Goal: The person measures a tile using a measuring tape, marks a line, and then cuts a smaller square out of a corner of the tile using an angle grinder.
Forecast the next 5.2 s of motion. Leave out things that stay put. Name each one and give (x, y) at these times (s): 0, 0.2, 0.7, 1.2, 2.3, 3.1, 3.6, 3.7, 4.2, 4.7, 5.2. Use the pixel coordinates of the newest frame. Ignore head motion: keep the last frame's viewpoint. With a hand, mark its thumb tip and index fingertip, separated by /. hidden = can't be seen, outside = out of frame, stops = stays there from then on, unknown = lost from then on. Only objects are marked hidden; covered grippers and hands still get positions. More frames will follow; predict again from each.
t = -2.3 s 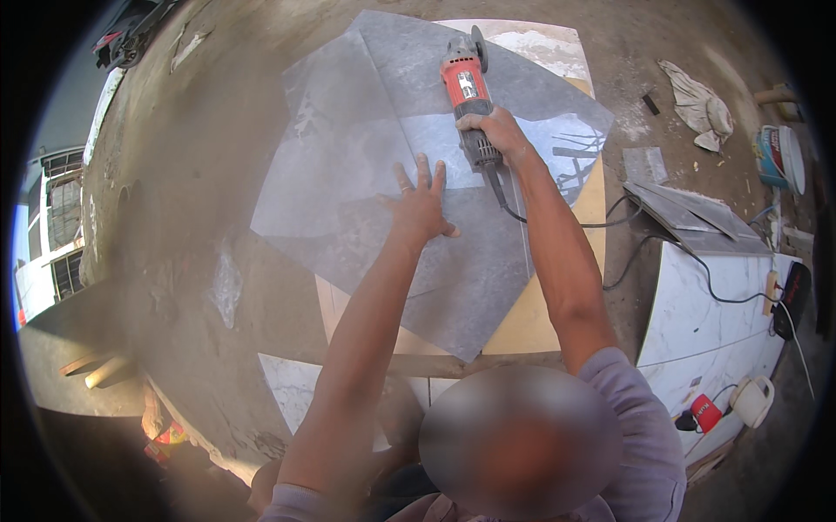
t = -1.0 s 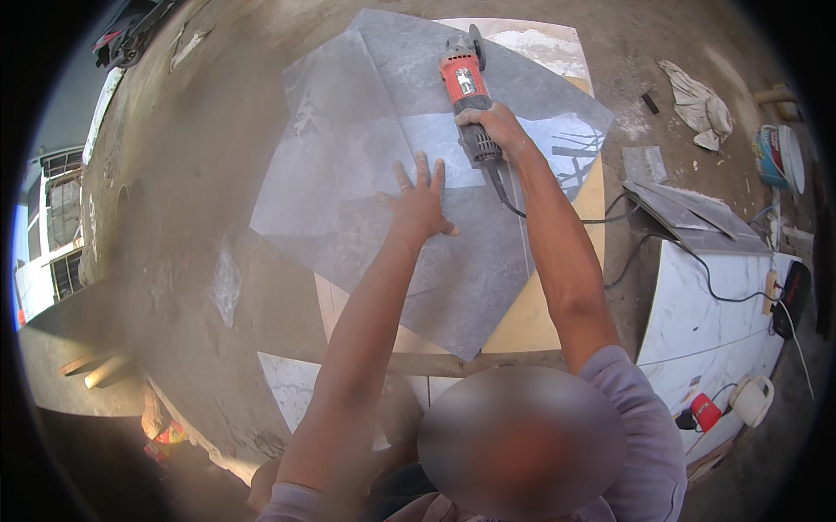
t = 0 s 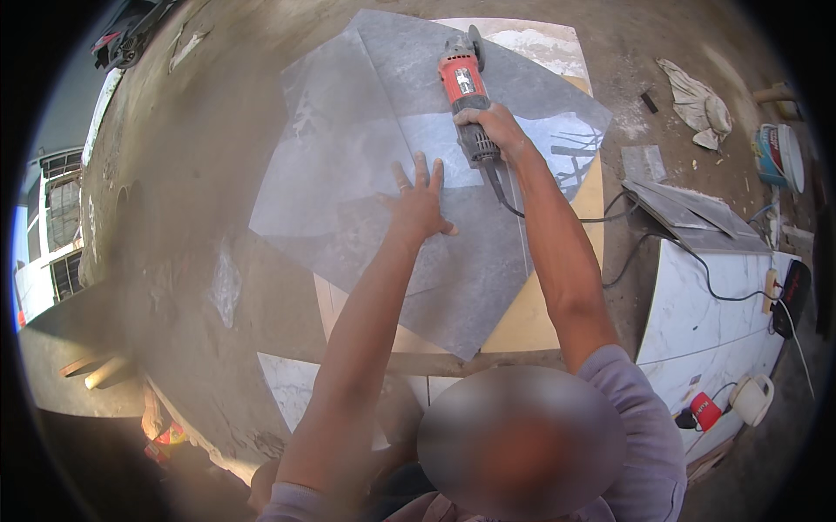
red and black angle grinder: (468, 93) (470, 100) (473, 106) (471, 103) (473, 118) (472, 110) (472, 105) (472, 102) (476, 126) (473, 109) (476, 116)
right hand: (457, 121)/(462, 121) (459, 130)/(464, 128) (462, 136)/(468, 133) (459, 134)/(465, 129) (463, 148)/(469, 140) (461, 142)/(467, 137) (462, 135)/(467, 133) (461, 133)/(466, 131) (467, 157)/(474, 147) (462, 138)/(467, 135) (465, 147)/(471, 139)

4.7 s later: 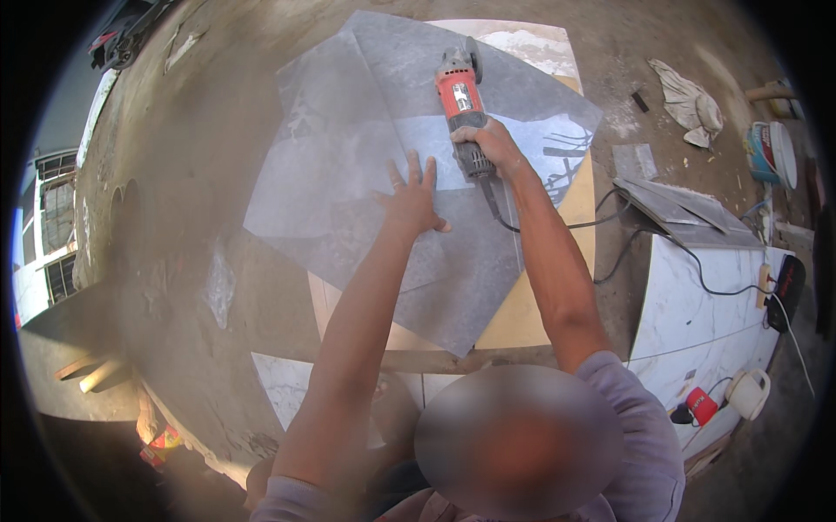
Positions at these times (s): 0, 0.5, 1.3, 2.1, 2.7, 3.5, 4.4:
red and black angle grinder: (464, 108) (467, 115) (467, 115) (467, 119) (469, 135) stops
right hand: (453, 137)/(458, 135) (456, 146)/(462, 138) (457, 148)/(462, 141) (457, 151)/(463, 142) (461, 167)/(467, 159) stops

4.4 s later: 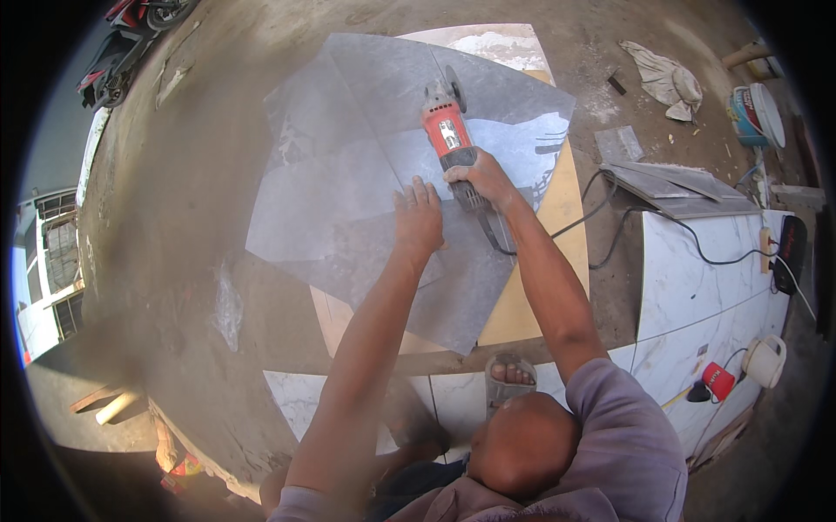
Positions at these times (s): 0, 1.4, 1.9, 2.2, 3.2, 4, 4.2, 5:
right hand: (447, 175)/(452, 167) (444, 170)/(448, 163) (444, 165)/(449, 161) (440, 156)/(446, 155) (451, 185)/(457, 172) (450, 183)/(456, 171) (446, 168)/(451, 160) (447, 175)/(452, 170)

